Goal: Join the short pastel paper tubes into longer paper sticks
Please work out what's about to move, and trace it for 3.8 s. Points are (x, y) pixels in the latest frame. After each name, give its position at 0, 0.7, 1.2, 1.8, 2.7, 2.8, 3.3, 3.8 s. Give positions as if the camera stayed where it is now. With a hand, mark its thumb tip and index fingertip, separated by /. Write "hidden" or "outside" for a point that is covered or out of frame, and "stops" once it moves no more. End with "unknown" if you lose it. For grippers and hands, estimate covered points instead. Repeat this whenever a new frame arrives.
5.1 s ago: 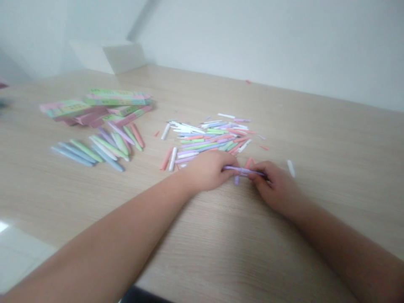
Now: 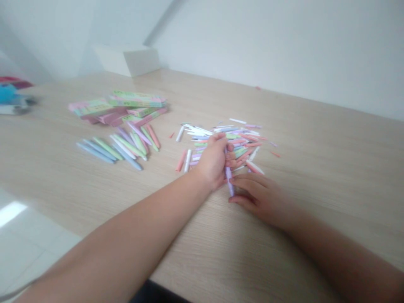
purple pen barrel: (227, 162) (221, 153) (223, 155) (225, 151) (222, 149) (221, 149) (213, 145) (219, 145)
purple tapered pen grip: (230, 187) (227, 177) (230, 178) (244, 171) (239, 172) hidden hidden hidden
thin white pen refill: hidden hidden hidden hidden (233, 165) (235, 164) (246, 162) (269, 150)
left hand: (234, 141)/(226, 136) (224, 130)/(220, 133) (225, 131)/(222, 133) (221, 131)/(222, 139) (217, 129)/(217, 140) (216, 127)/(215, 139) (212, 126)/(210, 134) (223, 132)/(225, 142)
right hand: (232, 200)/(228, 185) (239, 218)/(253, 229) (247, 193)/(239, 185) (242, 174)/(239, 173) (238, 174)/(232, 167) (240, 173)/(234, 168) (251, 169)/(253, 177) (272, 157)/(272, 166)

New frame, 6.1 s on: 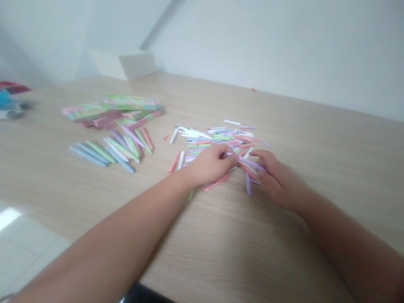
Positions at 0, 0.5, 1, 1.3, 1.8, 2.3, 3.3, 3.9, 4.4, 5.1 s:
purple pen barrel: (234, 157) (238, 172) (239, 175) (239, 176) (242, 176) (242, 174) (243, 170) (240, 164) stops
purple tapered pen grip: (254, 165) (252, 177) (252, 179) (251, 180) (254, 178) (253, 177) (252, 174) (259, 166) stops
left hand: (238, 157)/(233, 163) (244, 176)/(247, 176) (246, 179)/(246, 179) (246, 181)/(243, 181) (247, 180)/(244, 179) (244, 178)/(243, 173) (241, 171)/(243, 172) (239, 166)/(240, 167) stops
right hand: (254, 170)/(248, 158) (253, 187)/(239, 156) (251, 187)/(238, 158) (249, 187)/(237, 154) (245, 184)/(239, 167) (248, 176)/(248, 185) (250, 166)/(254, 182) (251, 169)/(251, 169) stops

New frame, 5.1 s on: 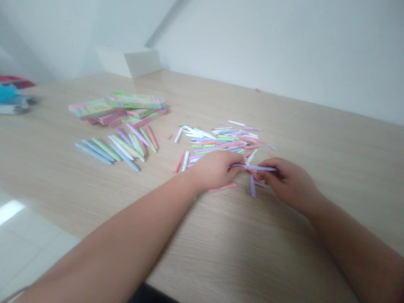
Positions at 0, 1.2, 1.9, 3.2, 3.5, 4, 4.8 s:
purple pen barrel: (243, 166) (241, 173) (243, 175) (239, 163) (238, 163) (239, 167) (228, 161)
purple tapered pen grip: (264, 168) (262, 177) (263, 179) (259, 165) (260, 166) (257, 171) hidden
left hand: (243, 168)/(246, 169) (247, 177)/(247, 178) (250, 179)/(247, 178) (238, 166)/(242, 168) (235, 166)/(237, 169) (239, 170)/(239, 171) (231, 163)/(224, 166)
right hand: (259, 172)/(256, 170) (272, 181)/(259, 174) (273, 183)/(262, 177) (254, 168)/(250, 163) (253, 168)/(251, 163) (250, 172)/(244, 165) (263, 174)/(265, 180)

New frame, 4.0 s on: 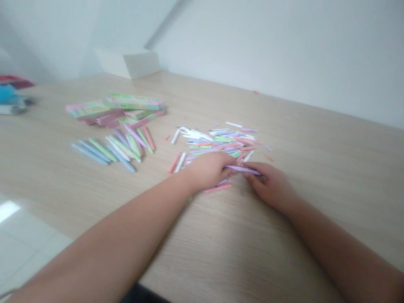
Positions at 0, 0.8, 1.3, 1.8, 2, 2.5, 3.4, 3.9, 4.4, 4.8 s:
purple pen barrel: (235, 167) (223, 162) (227, 162) (232, 156) (230, 150) (229, 165) (218, 152) (223, 162) (230, 170) (229, 169)
purple tapered pen grip: (252, 172) hidden hidden hidden hidden hidden (276, 169) (274, 167) (267, 162) (252, 149)
thin white pen refill: hidden (246, 170) (248, 169) (247, 171) (240, 176) (246, 171) (231, 152) (235, 165) (245, 170) hidden
left hand: (234, 171)/(235, 172) (227, 164)/(220, 167) (226, 163)/(229, 157) (228, 157)/(232, 156) (235, 161)/(229, 161) (227, 168)/(227, 172) (220, 155)/(217, 158) (223, 166)/(219, 166) (229, 172)/(222, 171) (227, 170)/(224, 171)
right hand: (246, 173)/(240, 166) (258, 175)/(260, 181) (258, 171)/(263, 179) (256, 176)/(257, 180) (253, 179)/(245, 174) (249, 177)/(243, 170) (263, 166)/(261, 168) (264, 163)/(262, 162) (254, 157)/(254, 165) (224, 147)/(226, 148)

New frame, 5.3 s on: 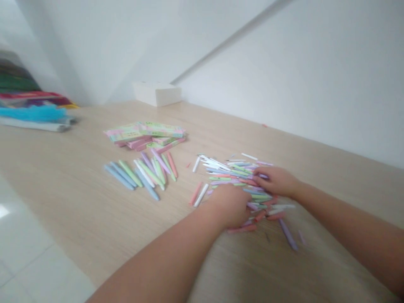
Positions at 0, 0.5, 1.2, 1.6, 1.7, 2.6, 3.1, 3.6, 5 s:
purple pen barrel: (252, 205) (252, 205) (250, 205) (251, 205) (250, 205) (250, 204) (250, 203) (255, 206) (266, 233)
purple tapered pen grip: (263, 176) (299, 205) (370, 260) (307, 229) (303, 227) (323, 240) stops
short purple cap tube: (288, 235) (288, 235) (288, 235) (289, 235) (281, 232) (300, 245) stops
small metal spring: (267, 237) (267, 237) (267, 237) (267, 237) (267, 237) hidden hidden (313, 248) (288, 243)
left hand: (251, 207)/(246, 208) (251, 208)/(246, 207) (251, 209)/(243, 208) (250, 208)/(243, 208) (249, 207)/(243, 208) (250, 205)/(245, 206) (251, 206)/(245, 206) (254, 209)/(253, 209) (265, 233)/(265, 236)
right hand: (255, 180)/(255, 181) (278, 181)/(277, 190) (341, 243)/(329, 229) (285, 219)/(278, 203) (280, 213)/(275, 198) (298, 268)/(283, 254) (281, 278)/(271, 270) (315, 254)/(311, 248) (299, 254)/(292, 248)

